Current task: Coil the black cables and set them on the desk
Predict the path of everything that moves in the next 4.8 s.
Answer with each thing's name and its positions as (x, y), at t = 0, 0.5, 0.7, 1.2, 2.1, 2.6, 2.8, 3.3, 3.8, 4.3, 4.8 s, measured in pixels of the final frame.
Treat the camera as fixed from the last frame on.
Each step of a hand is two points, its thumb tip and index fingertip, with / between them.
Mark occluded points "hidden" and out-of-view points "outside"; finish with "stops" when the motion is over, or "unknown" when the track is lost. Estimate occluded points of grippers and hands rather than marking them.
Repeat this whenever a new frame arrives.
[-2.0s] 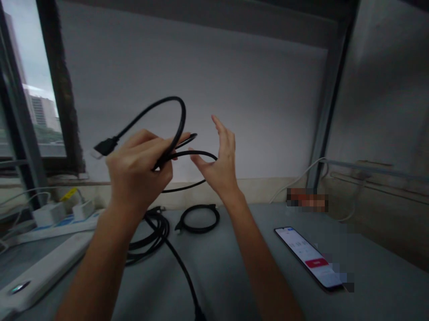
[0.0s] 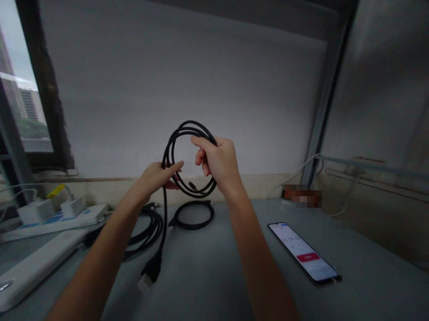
black HDMI cable: (190, 160) (181, 143) (186, 137) (179, 156) (190, 164) (187, 166) (182, 169) (174, 173) (171, 176) (169, 178) (179, 183)
left hand: (186, 163)/(180, 174) (192, 158)/(198, 165) (177, 149)/(184, 155) (156, 147)/(158, 143) (178, 146)/(176, 136) (176, 139)/(176, 144) (174, 140)/(174, 146) (166, 141)/(167, 151) (162, 142)/(163, 152) (160, 141)/(161, 143) (176, 147)/(177, 150)
right hand: (190, 135)/(198, 157) (174, 140)/(195, 169) (203, 131)/(201, 145) (183, 144)/(190, 120) (200, 134)/(200, 132) (193, 138)/(199, 122) (193, 139)/(196, 127) (185, 143)/(193, 138) (179, 142)/(184, 155) (191, 132)/(178, 146) (179, 149)/(179, 146)

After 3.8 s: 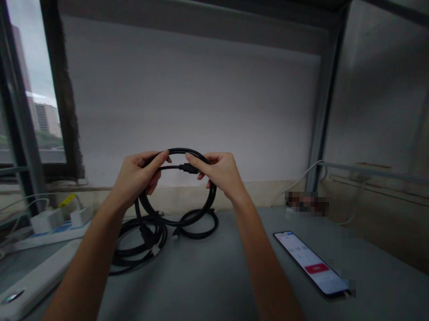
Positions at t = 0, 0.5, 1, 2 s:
black HDMI cable: (177, 185) (175, 187) (185, 192) (200, 220)
left hand: (169, 154)/(170, 163) (167, 153)/(168, 154) (182, 158)/(182, 160) (184, 214)/(182, 215)
right hand: (185, 154)/(189, 165) (196, 144)/(184, 156) (185, 160)/(185, 157) (211, 212)/(207, 204)

